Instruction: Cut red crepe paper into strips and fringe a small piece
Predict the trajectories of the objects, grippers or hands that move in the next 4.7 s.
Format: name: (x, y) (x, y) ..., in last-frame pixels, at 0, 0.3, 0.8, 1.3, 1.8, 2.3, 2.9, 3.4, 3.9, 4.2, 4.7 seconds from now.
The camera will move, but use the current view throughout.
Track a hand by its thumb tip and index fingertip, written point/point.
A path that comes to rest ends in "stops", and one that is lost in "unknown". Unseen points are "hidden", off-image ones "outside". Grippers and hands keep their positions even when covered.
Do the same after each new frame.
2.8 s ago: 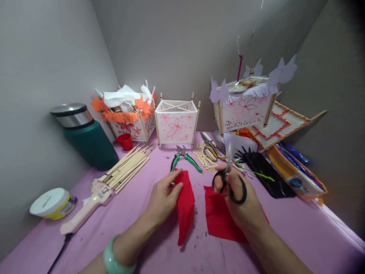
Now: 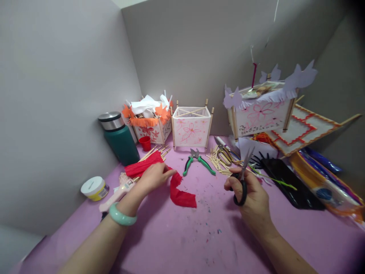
black-handled scissors: (242, 177) (231, 178) (222, 191) (239, 185) stops
red crepe paper strip: (180, 194) (190, 190) (187, 197) (190, 201) (213, 187) (213, 195) (212, 191) (206, 190) (205, 193) (204, 197) (206, 191)
left hand: (177, 171)/(170, 177) (193, 175)/(192, 178) (198, 174)/(197, 175) (205, 183)/(201, 185) (205, 188)/(209, 181) (198, 195)/(216, 196) (204, 200)/(212, 203) (204, 186)/(204, 188) (204, 187)/(206, 187) (205, 187)/(205, 188) (201, 188)/(204, 182)
right hand: (229, 176)/(230, 172) (220, 181)/(222, 174) (225, 195)/(222, 187) (203, 173)/(201, 177) (229, 163)/(227, 168) (226, 167)/(223, 171) (216, 173)/(214, 178) (212, 176)/(210, 182) (212, 174)/(206, 184) (205, 183)/(205, 184) (211, 178)/(210, 183)

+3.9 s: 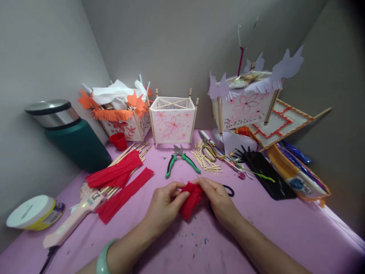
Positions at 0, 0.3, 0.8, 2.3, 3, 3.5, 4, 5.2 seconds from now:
red crepe paper strip: (190, 200) (189, 205) (191, 197) (192, 186) (192, 186) (191, 185) (193, 184) (191, 189)
left hand: (189, 193)/(190, 191) (189, 193)/(190, 194) (186, 194)/(189, 186) (188, 185)/(184, 186) (186, 183)/(184, 187) (193, 190)/(189, 183) (193, 192)/(186, 181) (190, 186)/(188, 192)
right hand: (198, 179)/(191, 189) (190, 189)/(190, 190) (196, 183)/(196, 187) (203, 178)/(202, 179) (202, 179)/(201, 180) (202, 177)/(201, 179) (203, 176)/(202, 178) (201, 179)/(199, 177)

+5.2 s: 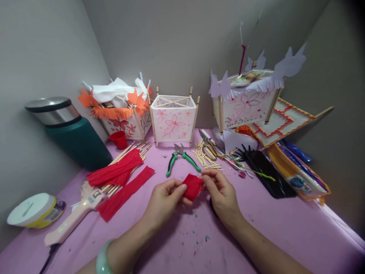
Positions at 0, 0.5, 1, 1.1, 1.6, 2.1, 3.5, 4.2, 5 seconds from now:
red crepe paper strip: (192, 187) (192, 188) (187, 184) (186, 184) (183, 179) (188, 183) (191, 189) (194, 186) (191, 193)
left hand: (191, 184)/(189, 190) (190, 182)/(191, 189) (185, 180)/(184, 185) (185, 181)/(183, 184) (183, 178)/(181, 180) (188, 180)/(186, 183) (187, 187)/(185, 190) (184, 178)/(179, 180) (196, 189)/(191, 190)
right hand: (202, 177)/(200, 176) (198, 180)/(196, 185) (191, 187)/(195, 195) (190, 188)/(195, 196) (190, 195)/(192, 200) (198, 186)/(192, 184) (206, 182)/(203, 184) (210, 177)/(206, 178) (196, 188)/(195, 191)

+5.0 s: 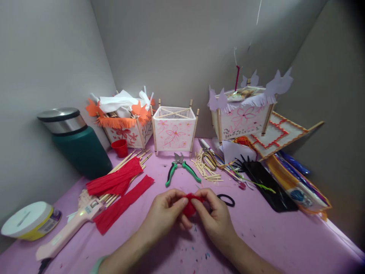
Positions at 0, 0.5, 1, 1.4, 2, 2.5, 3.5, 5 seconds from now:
black-handled scissors: (225, 200) (225, 200) (210, 205) (207, 196) (202, 205) stops
red crepe paper strip: (190, 204) (185, 198) (180, 192) (177, 191) (180, 194) (181, 195) (180, 195) (175, 188)
left hand: (195, 200)/(190, 201) (191, 194)/(187, 200) (182, 188)/(182, 191) (181, 185)/(181, 189) (184, 188)/(184, 192) (184, 192)/(184, 194) (183, 189)/(183, 196) (177, 182)/(177, 185)
right hand: (195, 199)/(194, 202) (202, 188)/(202, 193) (219, 212)/(212, 207) (204, 203)/(194, 187) (204, 224)/(194, 200) (202, 218)/(195, 202) (206, 209)/(196, 206) (202, 218)/(198, 206)

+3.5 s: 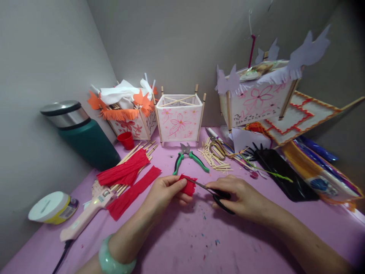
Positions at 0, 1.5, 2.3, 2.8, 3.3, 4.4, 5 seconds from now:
red crepe paper strip: (188, 185) (183, 178) (185, 179) (185, 180) (187, 181) (185, 179) (187, 181)
left hand: (191, 179)/(191, 186) (184, 172)/(184, 176) (187, 174)/(187, 177) (187, 174)/(187, 178) (189, 176)/(191, 181) (187, 174)/(188, 179) (191, 178)/(190, 182)
right hand: (215, 199)/(205, 195) (212, 207)/(207, 196) (211, 208)/(206, 195) (211, 207)/(206, 194) (212, 206)/(206, 195) (216, 197)/(205, 193) (211, 203)/(205, 194)

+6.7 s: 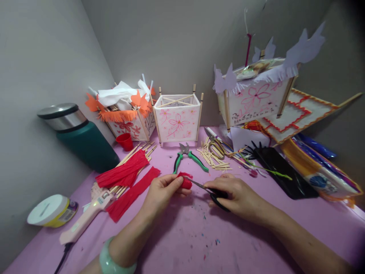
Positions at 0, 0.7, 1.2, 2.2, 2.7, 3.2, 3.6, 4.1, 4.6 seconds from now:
left hand: (187, 177)/(188, 182) (182, 172)/(183, 176) (183, 173)/(184, 177) (187, 176)/(187, 179) stops
right hand: (212, 198)/(204, 195) (210, 203)/(203, 192) (209, 206)/(203, 192) (210, 205)/(206, 197) (212, 202)/(205, 196) (212, 201)/(205, 195) (213, 198)/(205, 196) (211, 200)/(205, 195) (209, 203)/(204, 198)

